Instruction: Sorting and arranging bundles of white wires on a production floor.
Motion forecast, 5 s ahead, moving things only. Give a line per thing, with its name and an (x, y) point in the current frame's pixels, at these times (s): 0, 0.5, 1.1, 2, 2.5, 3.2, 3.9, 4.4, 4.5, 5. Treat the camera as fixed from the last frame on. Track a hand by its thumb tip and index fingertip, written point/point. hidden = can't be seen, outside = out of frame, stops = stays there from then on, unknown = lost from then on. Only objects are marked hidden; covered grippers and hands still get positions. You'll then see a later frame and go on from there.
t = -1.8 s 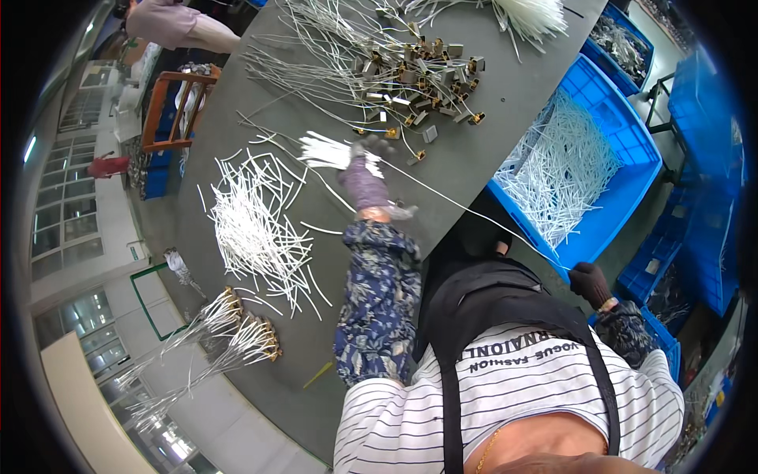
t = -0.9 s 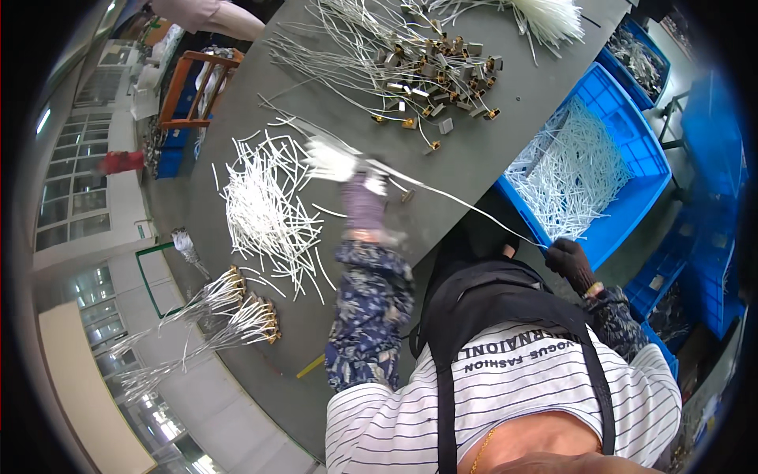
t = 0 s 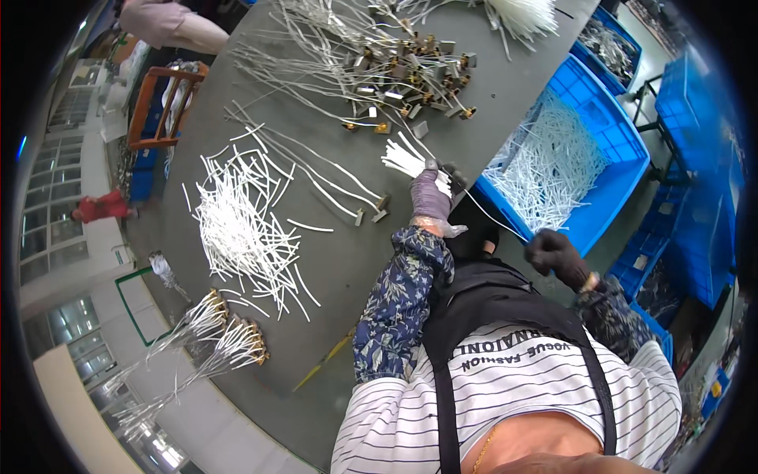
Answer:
white wire with metal connector: (462, 192) (474, 214) (453, 211) (415, 205) (303, 159) hidden hidden hidden hidden hidden
white wire with metal connector: hidden hidden hidden hidden hidden (409, 200) (410, 204) (296, 158) (277, 169) hidden
left hand: (428, 161)/(439, 163) (352, 128)/(364, 128) (378, 148)/(389, 152) (393, 191)/(400, 188) (360, 199)/(359, 205) (347, 164)/(359, 162) (353, 161)/(368, 159) (380, 184)/(377, 186) (359, 188)/(357, 195) (355, 170)/(365, 169)
right hand: (534, 261)/(536, 257) (569, 293)/(570, 287) (553, 281)/(554, 275) (545, 267)/(545, 260) (388, 203)/(389, 170) (533, 266)/(538, 266) (539, 265)/(545, 267) (418, 217)/(421, 186) (393, 206)/(394, 171) (422, 179)/(429, 183)

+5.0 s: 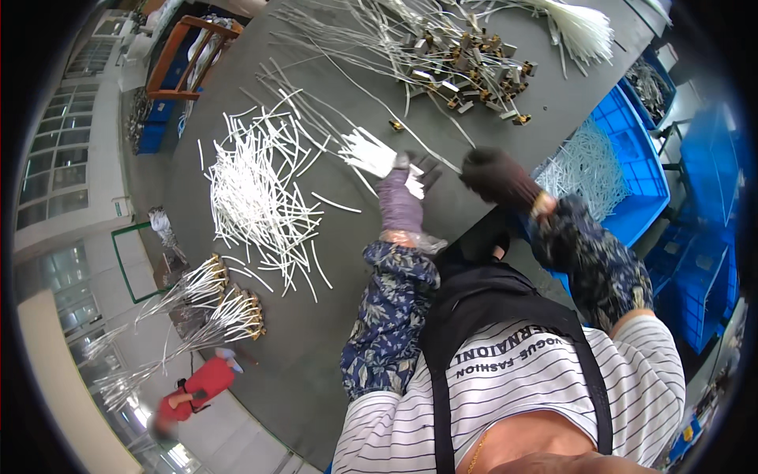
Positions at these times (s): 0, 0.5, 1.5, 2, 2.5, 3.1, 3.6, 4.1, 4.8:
white wire with metal connector: (381, 107) (470, 208) (474, 254) (498, 267) (484, 227) (340, 151) hidden hidden hidden
white wire with metal connector: hidden hidden hidden hidden hidden hidden (383, 74) (486, 230) (477, 223)
left hand: (397, 155)/(406, 155) (356, 119)/(365, 117) (358, 132)/(371, 144) (422, 145)/(430, 149) (414, 159)/(421, 157) (406, 202)/(398, 201) (382, 196)/(394, 201) (444, 165)/(459, 169) (337, 127)/(349, 128)
right hand: (464, 176)/(470, 182) (567, 298)/(572, 298) (557, 307)/(557, 306) (565, 314)/(564, 313) (560, 297)/(557, 297) (446, 235)/(446, 228) (492, 175)/(495, 167) (523, 322)/(521, 310) (549, 322)/(551, 319)

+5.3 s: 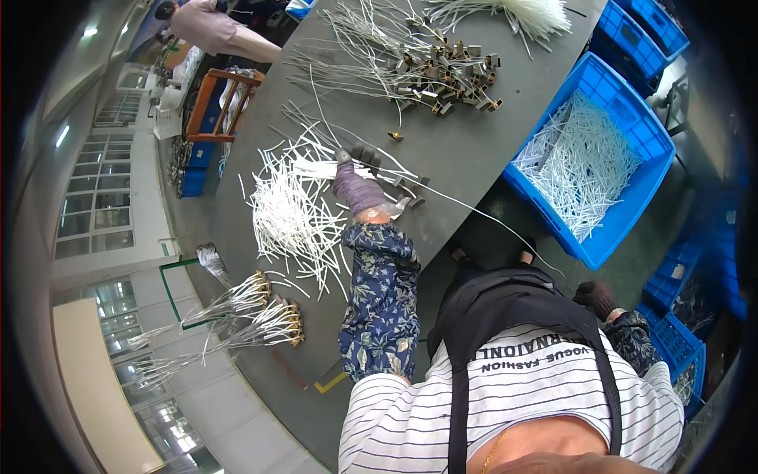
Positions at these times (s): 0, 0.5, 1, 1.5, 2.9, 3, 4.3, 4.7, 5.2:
white wire with metal connector: (465, 205) (465, 209) (456, 206) (366, 152) (341, 143) (341, 143) hidden hidden hidden
white wire with metal connector: hidden hidden hidden hidden hidden hidden (486, 200) (482, 219) (474, 217)
left hand: (342, 149)/(355, 149) (343, 158)/(350, 157) (411, 180)/(418, 174) (434, 193)/(435, 191) (374, 210)/(384, 210) (368, 209)/(378, 210) (360, 130)/(366, 128) (390, 141)/(398, 143) (357, 140)/(366, 141)
right hand: (577, 300)/(580, 299) (581, 302)/(581, 301) (570, 299)/(572, 297) (507, 260)/(505, 250) (404, 193)/(416, 180) (396, 169)/(406, 149) (586, 295)/(586, 297) (584, 290)/(586, 289) (583, 295)/(583, 296)

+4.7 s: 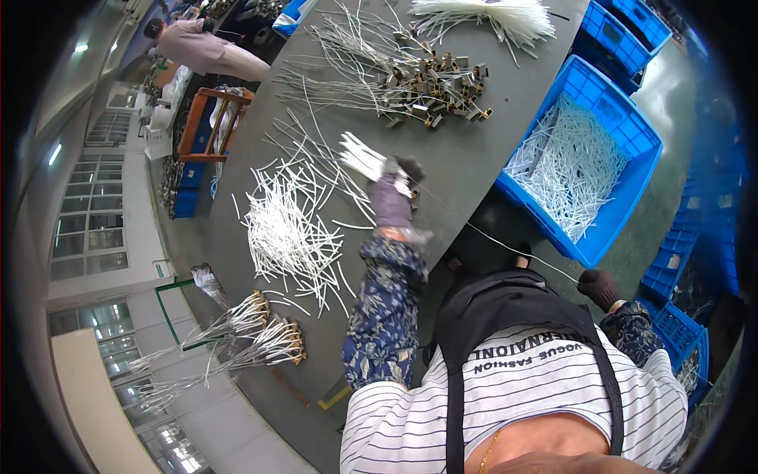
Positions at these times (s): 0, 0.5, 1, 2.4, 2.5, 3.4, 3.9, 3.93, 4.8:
white wire with metal connector: hidden hidden hidden (471, 209) (468, 209) (340, 162) (355, 151) stops
white wire with metal connector: hidden hidden hidden hidden hidden hidden (401, 94) (407, 97) (473, 224)
left hand: (379, 157)/(387, 159) (347, 159)/(355, 159) (390, 186)/(400, 185) (385, 162)/(397, 161) (357, 157)/(366, 154) (403, 189)/(402, 194) (421, 180)/(429, 181) (429, 177)/(438, 178) (369, 139)/(377, 138)
right hand: (582, 288)/(583, 287) (581, 293)/(581, 294) (566, 286)/(567, 286) (576, 307)/(575, 297) (578, 309)/(576, 300) (454, 235)/(454, 200) (452, 165)/(452, 157) (458, 172)/(457, 166) (582, 303)/(581, 304)

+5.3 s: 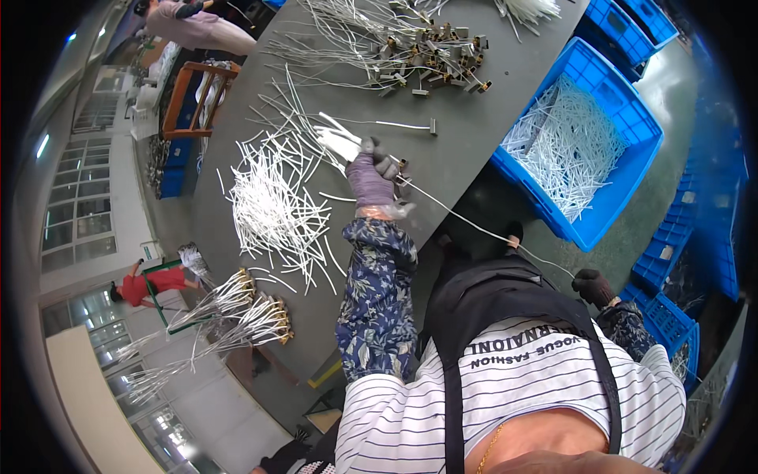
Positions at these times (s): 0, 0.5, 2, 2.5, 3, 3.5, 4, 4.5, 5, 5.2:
white wire with metal connector: hidden hidden hidden (465, 115) (480, 185) (473, 176) (327, 117) hidden hidden hidden
white wire with metal connector: hidden hidden hidden hidden hidden hidden hidden (373, 77) (491, 198) (458, 199)
left hand: (383, 139)/(386, 143) (348, 139)/(358, 139) (382, 181)/(378, 173) (463, 119)/(475, 124) (386, 104)/(396, 103) (451, 150)/(456, 149) (413, 164)/(413, 171) (404, 144)/(416, 144) (390, 135)/(392, 139) (336, 118)/(346, 117)
right hand: (577, 285)/(576, 288) (575, 283)/(575, 286) (424, 103)/(424, 84) (539, 219)/(537, 217) (581, 289)/(584, 293) (570, 271)/(572, 274) (436, 181)/(439, 163) (470, 100)/(467, 92) (578, 287)/(582, 292) (575, 277)/(577, 283)

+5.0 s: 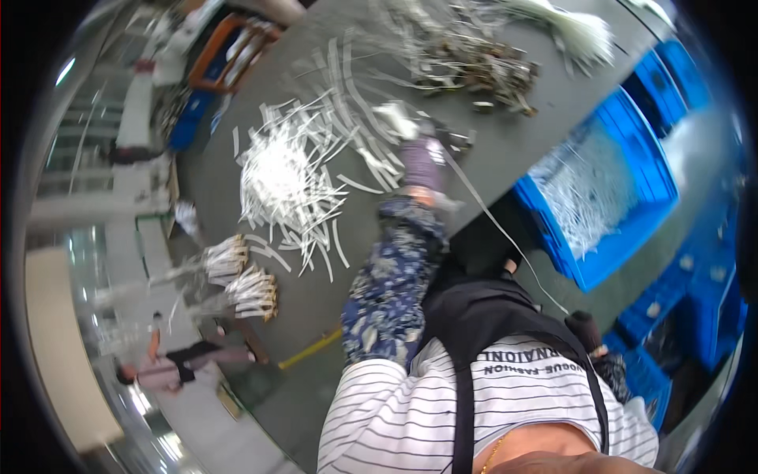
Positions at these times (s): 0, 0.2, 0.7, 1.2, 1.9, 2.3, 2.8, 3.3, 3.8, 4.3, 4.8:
white wire with metal connector: (488, 213) (457, 211) (458, 193) (337, 102) hidden hidden hidden hidden hidden hidden hidden
white wire with metal connector: hidden hidden hidden hidden (474, 162) (492, 219) (476, 224) (469, 203) (325, 108) hidden hidden
white wire with metal connector: hidden hidden hidden hidden hidden hidden hidden hidden hidden (449, 54) (507, 224)
left hand: (394, 135)/(395, 139) (344, 110)/(354, 110) (437, 157)/(440, 154) (417, 176)/(415, 184) (464, 157)/(476, 164) (407, 104)/(418, 107) (406, 110)/(409, 115) (449, 164)/(455, 169) (421, 168)/(414, 173) (416, 151)/(418, 153) (448, 112)/(454, 117)
right hand: (561, 310)/(565, 315) (560, 299)/(562, 305) (552, 287)/(552, 293) (428, 197)/(432, 177) (533, 279)/(530, 273) (555, 329)/(558, 328) (558, 324)/(562, 321) (551, 311)/(554, 308) (442, 201)/(448, 166) (501, 140)/(505, 146) (560, 333)/(561, 332)

